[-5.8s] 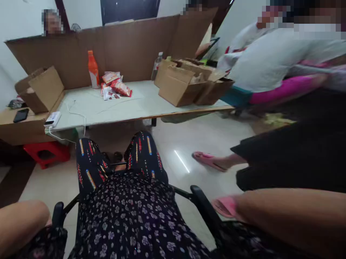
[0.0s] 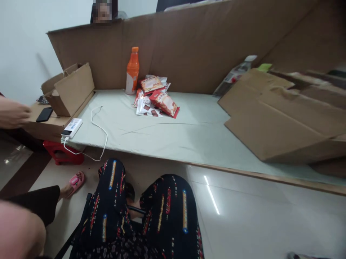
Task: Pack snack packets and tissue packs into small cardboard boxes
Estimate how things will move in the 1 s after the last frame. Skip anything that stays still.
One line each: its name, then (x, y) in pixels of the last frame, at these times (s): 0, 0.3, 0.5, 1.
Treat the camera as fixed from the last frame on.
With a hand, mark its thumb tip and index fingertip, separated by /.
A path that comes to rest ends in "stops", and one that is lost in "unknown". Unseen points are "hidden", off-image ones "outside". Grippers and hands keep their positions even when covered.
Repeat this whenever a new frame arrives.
small open cardboard box with pointed flaps: (287, 126) (287, 126) (287, 126) (305, 108)

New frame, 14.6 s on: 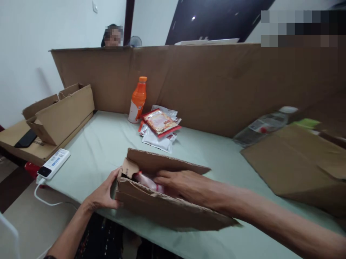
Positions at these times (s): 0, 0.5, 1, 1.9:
small open cardboard box with pointed flaps: (168, 198) (165, 195) (152, 184) (114, 140)
red snack packet: (149, 183) (162, 188) (151, 176) hidden
left hand: (124, 207)/(124, 169) (122, 207)/(123, 168) (121, 206)/(114, 167) (57, 122)/(40, 113)
right hand: (167, 191)/(163, 195) (234, 174)/(222, 165) (172, 203)/(170, 199) (123, 161)/(126, 152)

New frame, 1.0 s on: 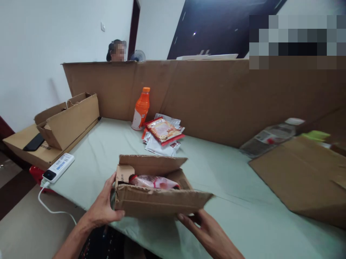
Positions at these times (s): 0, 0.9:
small open cardboard box with pointed flaps: (156, 191) (117, 146)
left hand: (124, 212)/(118, 172) (64, 126)/(49, 118)
right hand: (176, 212)/(174, 208) (125, 167)/(129, 159)

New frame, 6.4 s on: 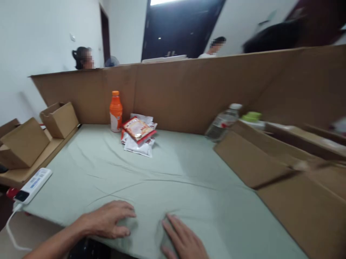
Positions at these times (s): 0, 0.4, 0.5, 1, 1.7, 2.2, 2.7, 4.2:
small open cardboard box: (23, 144) (23, 142) (34, 143) (78, 145) (120, 181) (133, 185) (132, 184) (135, 186)
red and orange snack packet: (139, 129) (139, 129) (139, 129) (139, 129) (139, 129) (139, 129) (138, 129) (181, 186)
left hand: (123, 228)/(134, 212) (32, 142)/(20, 132) unknown

